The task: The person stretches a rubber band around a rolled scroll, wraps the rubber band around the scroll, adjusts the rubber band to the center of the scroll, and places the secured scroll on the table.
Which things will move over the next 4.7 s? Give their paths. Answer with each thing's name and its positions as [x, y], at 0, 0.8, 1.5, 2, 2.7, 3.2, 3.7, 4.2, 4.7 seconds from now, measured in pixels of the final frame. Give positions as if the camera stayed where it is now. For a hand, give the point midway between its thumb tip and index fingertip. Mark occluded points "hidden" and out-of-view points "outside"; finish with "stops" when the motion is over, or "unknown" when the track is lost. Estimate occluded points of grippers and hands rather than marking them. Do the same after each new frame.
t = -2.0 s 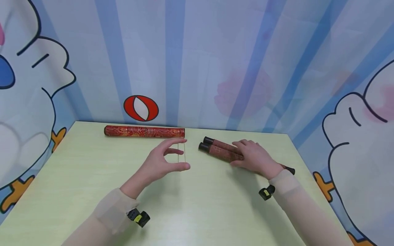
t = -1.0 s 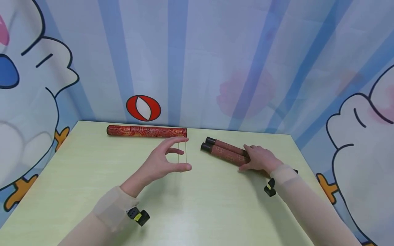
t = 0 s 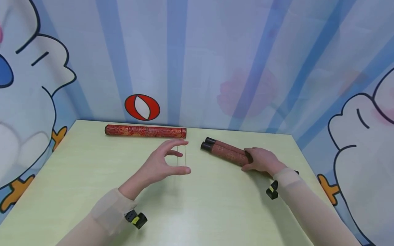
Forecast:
brown rolled scroll with black ends: [249, 159] [249, 160] [247, 159] [245, 159] [241, 158] [237, 157] [237, 158] [235, 159] [234, 159]
thin yellow rubber band: [182, 156] [181, 155] [180, 154] [183, 154] [189, 152] [193, 152] [192, 154] [188, 158] [188, 161]
left hand: [190, 152] [189, 151] [188, 151] [191, 150] [195, 148] [197, 148] [195, 151] [193, 154] [191, 156]
right hand: [239, 156] [239, 156] [239, 155] [239, 156] [235, 156] [232, 155] [230, 155] stops

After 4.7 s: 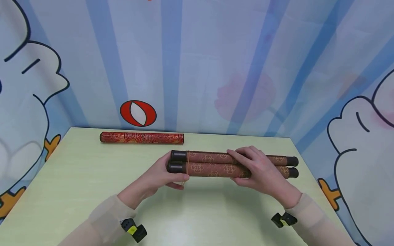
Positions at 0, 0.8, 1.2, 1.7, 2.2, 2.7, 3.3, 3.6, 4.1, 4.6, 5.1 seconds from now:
brown rolled scroll with black ends: [233, 165] [229, 159] [229, 155] [227, 152] [226, 148] [225, 146] [225, 145] [226, 145] [227, 146] [224, 148] [221, 149]
thin yellow rubber band: [186, 168] [189, 163] [192, 160] [191, 157] [194, 154] [193, 147] [193, 146] [196, 148] [196, 144] [189, 138] [181, 140]
left hand: [189, 163] [195, 163] [197, 163] [194, 161] [187, 156] [188, 155] [195, 159] [190, 156] [191, 149] [179, 143] [175, 137]
right hand: [227, 162] [224, 156] [223, 152] [221, 150] [221, 147] [221, 146] [221, 145] [221, 145] [222, 145] [218, 146] [217, 148]

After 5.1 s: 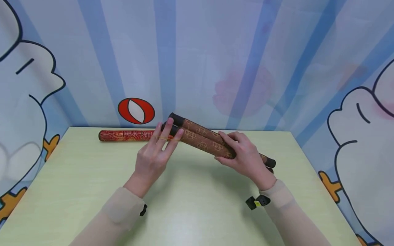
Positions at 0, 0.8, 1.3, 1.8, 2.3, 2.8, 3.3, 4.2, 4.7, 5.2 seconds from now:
thin yellow rubber band: [179, 137] [174, 135] [176, 138] [179, 143] [179, 148] [178, 153] [177, 153] hidden hidden hidden
left hand: [173, 134] [181, 133] [181, 139] [183, 145] [184, 149] [183, 154] [183, 153] [182, 145] [183, 142] [178, 142]

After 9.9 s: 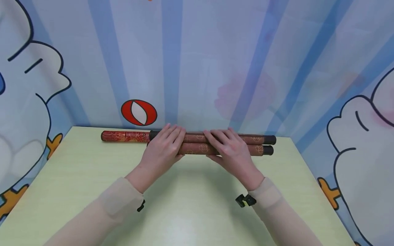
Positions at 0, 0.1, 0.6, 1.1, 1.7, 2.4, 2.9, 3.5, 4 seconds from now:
brown rolled scroll with black ends: [212, 144] [212, 143] [213, 142] [208, 140] [202, 138] [201, 139] [200, 139] stops
left hand: [185, 141] [185, 140] [184, 139] [184, 137] [177, 136] [177, 137] [172, 136] [175, 135] [171, 136]
right hand: [205, 143] [205, 142] [206, 141] [202, 139] [214, 140] stops

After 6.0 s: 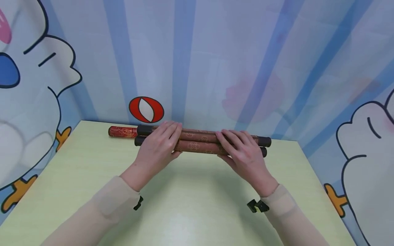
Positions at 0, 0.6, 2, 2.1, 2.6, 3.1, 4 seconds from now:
brown rolled scroll with black ends: [203, 142] [200, 141] [196, 139] [196, 139] [195, 141] [193, 141] [191, 143]
right hand: [215, 143] [215, 142] [212, 141] [211, 141] [210, 142] [208, 142] [207, 144]

